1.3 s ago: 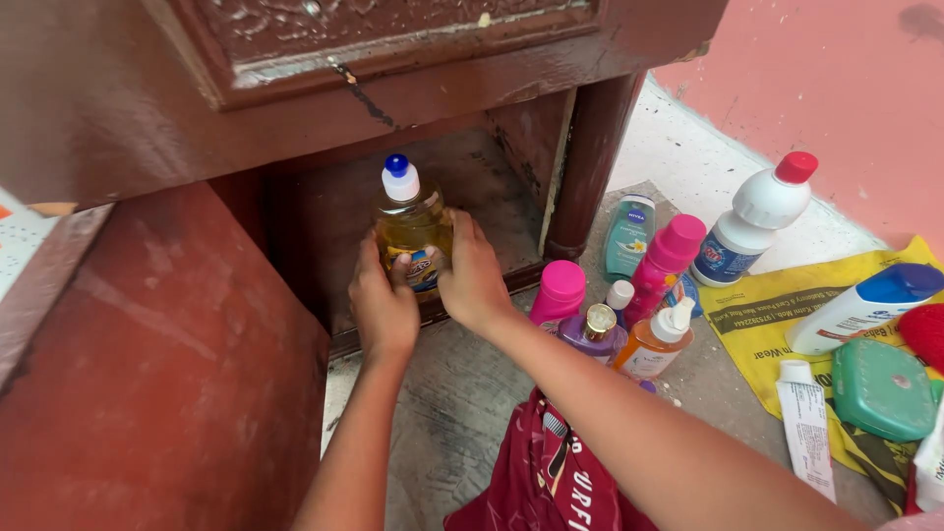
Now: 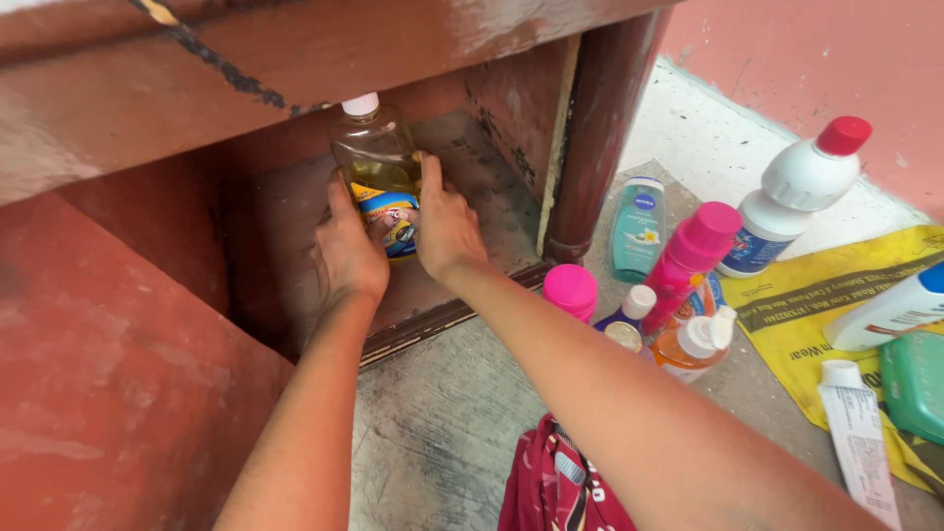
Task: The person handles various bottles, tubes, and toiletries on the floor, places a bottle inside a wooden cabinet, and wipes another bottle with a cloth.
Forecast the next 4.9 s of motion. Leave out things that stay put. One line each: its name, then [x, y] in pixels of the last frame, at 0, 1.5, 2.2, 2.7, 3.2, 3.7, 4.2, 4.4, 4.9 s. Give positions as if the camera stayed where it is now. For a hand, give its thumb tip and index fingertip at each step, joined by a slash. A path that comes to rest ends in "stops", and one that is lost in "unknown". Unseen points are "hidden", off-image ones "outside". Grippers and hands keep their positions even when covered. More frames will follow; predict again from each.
brown wooden drawer: [295, 52] [295, 52] outside outside outside outside outside stops

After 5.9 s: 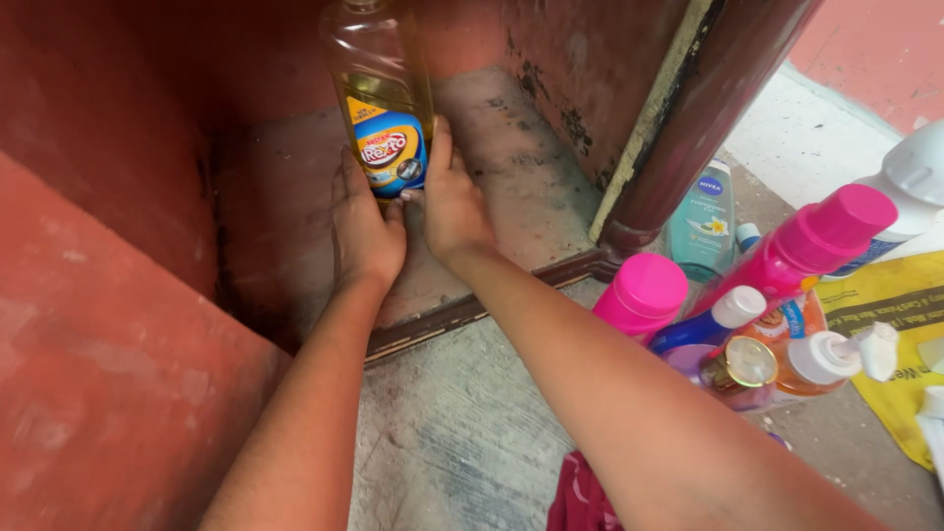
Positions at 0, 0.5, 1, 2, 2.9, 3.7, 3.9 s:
yellow dish soap bottle: [383, 103] [386, 87] [390, 82] [380, 88] [377, 83] [380, 106] [380, 106]
left hand: [395, 201]/[341, 140] [409, 197]/[348, 138] [396, 212]/[377, 125] [406, 218]/[354, 153] [405, 226]/[359, 134] [452, 276]/[411, 234] [522, 323]/[511, 301]
right hand: [427, 193]/[442, 112] [409, 180]/[449, 100] [409, 190]/[420, 147] [419, 174]/[439, 138] [414, 200]/[456, 110] [485, 272]/[481, 190] [531, 287]/[524, 224]

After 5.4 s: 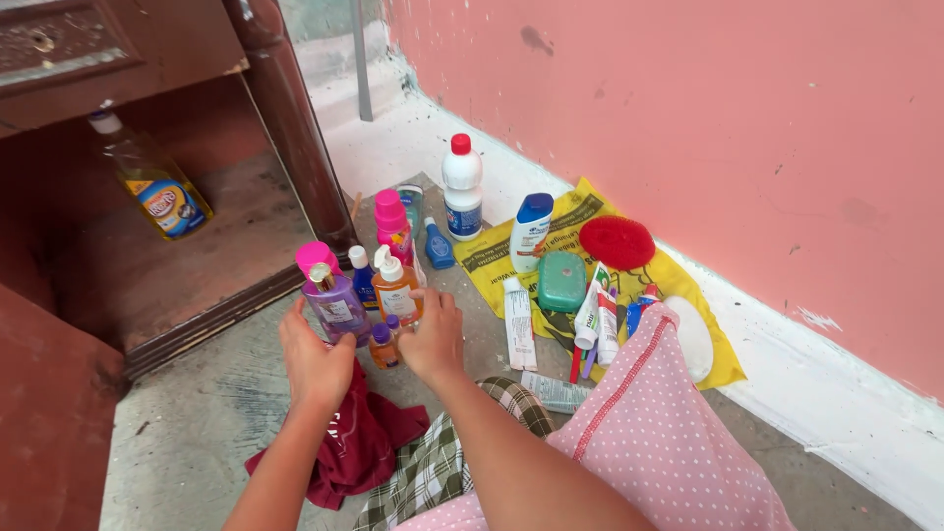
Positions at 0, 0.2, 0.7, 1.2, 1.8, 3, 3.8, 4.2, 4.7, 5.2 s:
purple bottle with gold cap: [336, 308] [337, 307] [340, 313] [335, 321] [305, 326] [359, 331] [362, 317] stops
left hand: [347, 335]/[298, 298] [361, 317]/[290, 285] [362, 314]/[315, 287] [352, 327]/[310, 318] [306, 317]/[285, 313] [371, 326]/[340, 309] [450, 304]/[438, 257] [492, 319]/[495, 277] [542, 330]/[548, 291] [565, 338]/[573, 300]
right hand: [408, 333]/[415, 294] [418, 322]/[422, 285] [410, 323]/[412, 282] [408, 328]/[408, 284] [390, 331]/[385, 296] [404, 355]/[416, 304] [445, 274]/[445, 240] [513, 323]/[505, 276] [601, 307]/[590, 263] [584, 339]/[599, 299]

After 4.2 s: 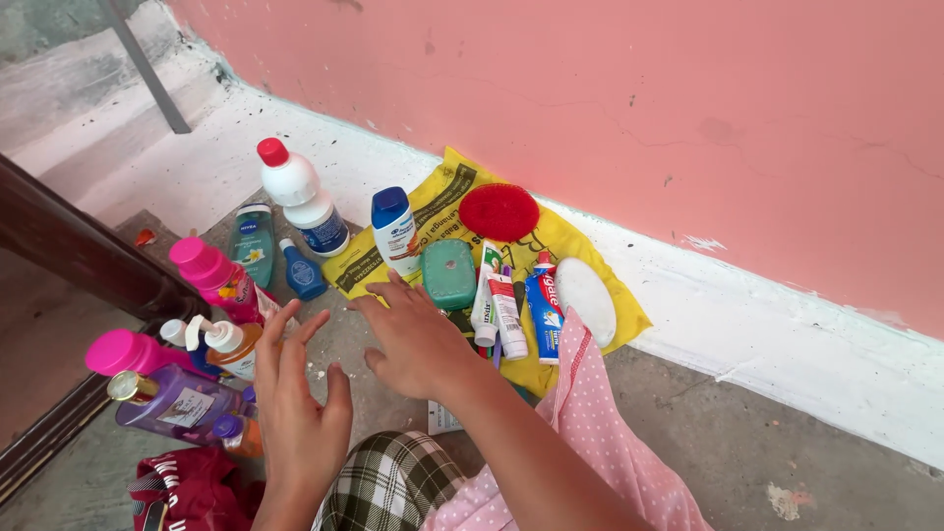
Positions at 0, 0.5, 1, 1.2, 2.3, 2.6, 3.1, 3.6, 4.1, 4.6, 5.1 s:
pink Vanish bottle: [136, 357] [136, 357] [136, 357] [136, 357] [136, 357] [136, 357] [136, 357] [160, 333] [98, 341] outside outside
left hand: [336, 367]/[322, 314] [407, 354]/[402, 305] [443, 349]/[442, 300] [448, 334]/[452, 288] [240, 379]/[185, 321] [216, 391]/[162, 356] [159, 335]/[151, 320] [150, 345]/[139, 312] [77, 359]/[12, 326] outside outside
right hand: [371, 356]/[347, 299] [473, 304]/[447, 254] [474, 332]/[482, 279] [464, 349]/[468, 294] [320, 382]/[295, 313] [305, 397]/[269, 329] [313, 390]/[265, 335] [310, 390]/[263, 337] [310, 395]/[263, 343] [249, 424]/[190, 377] outside

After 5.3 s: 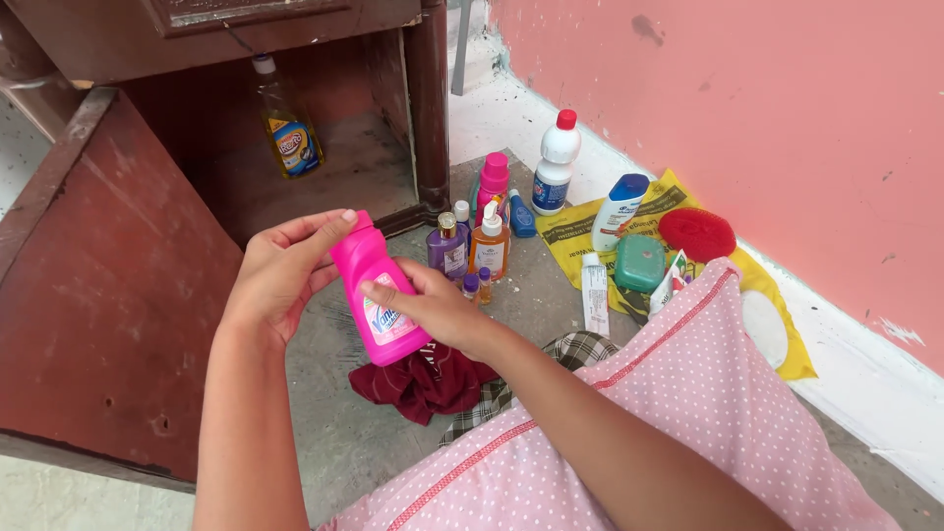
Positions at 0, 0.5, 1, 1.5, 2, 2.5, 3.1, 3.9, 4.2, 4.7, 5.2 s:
pink Vanish bottle: [379, 291] [378, 290] [370, 290] [379, 289] [304, 272] [345, 296] [375, 304] [285, 283] [319, 252] [346, 275] [356, 259]
maroon cloth with white lettering: [423, 382] [423, 382] [423, 382] [423, 382] [417, 357] [422, 366] [401, 329] [350, 305] [371, 300] [391, 363] [403, 313]
left hand: [347, 219]/[354, 218] [353, 221]/[366, 221] [338, 224]/[343, 247] [383, 275]/[363, 240] [308, 241]/[291, 243] [341, 261]/[312, 256] [382, 256]/[382, 250] [293, 260]/[248, 290] [333, 232]/[286, 243] [319, 231]/[329, 245] [373, 257]/[350, 234]
right hand: [369, 287]/[364, 283] [367, 286]/[362, 281] [363, 304]/[375, 287] [370, 316]/[379, 282] [422, 386]/[395, 349] [436, 371]/[429, 346] [423, 247]/[420, 242] [336, 318]/[360, 297] [353, 292]/[379, 257] [399, 249]/[404, 285] [439, 212]/[437, 210]

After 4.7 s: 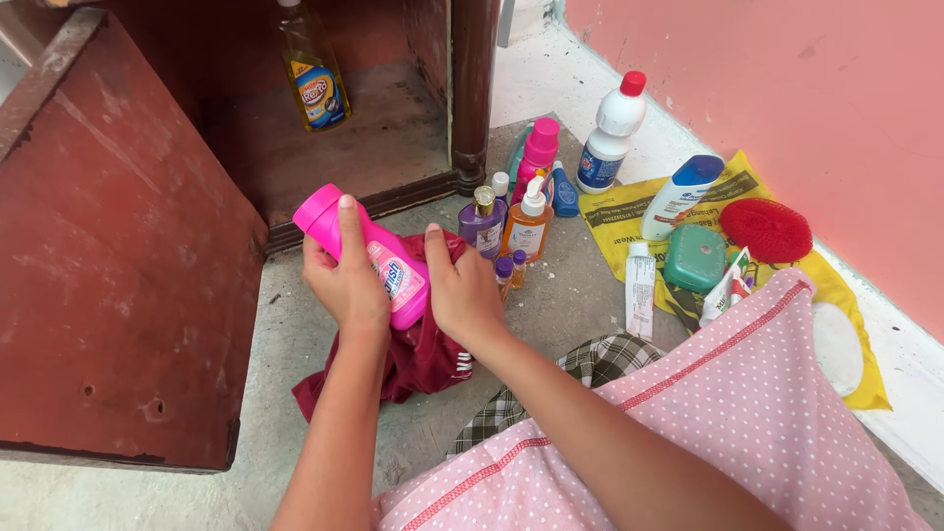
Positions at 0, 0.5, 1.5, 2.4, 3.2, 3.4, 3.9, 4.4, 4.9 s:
pink Vanish bottle: [372, 260] [386, 242] [395, 274] [332, 306] [356, 298] [362, 296] [366, 299] [376, 300] [380, 299]
maroon cloth with white lettering: [413, 347] [426, 291] [437, 321] [459, 354] [440, 336] [434, 340] [435, 336] [439, 348] [448, 347]
left hand: [344, 201]/[355, 216] [403, 235]/[380, 207] [414, 293]/[381, 251] [359, 302]/[317, 291] [386, 282]/[375, 273] [396, 282]/[376, 270] [403, 288]/[378, 271] [403, 309]/[371, 286] [385, 310]/[363, 263]
right hand: [434, 228]/[435, 267] [486, 190]/[482, 186] [457, 229]/[436, 230] [460, 275]/[483, 252] [333, 301]/[332, 268] [351, 273]/[354, 247] [357, 269]/[361, 250] [401, 256]/[396, 253] [387, 258]/[386, 251]

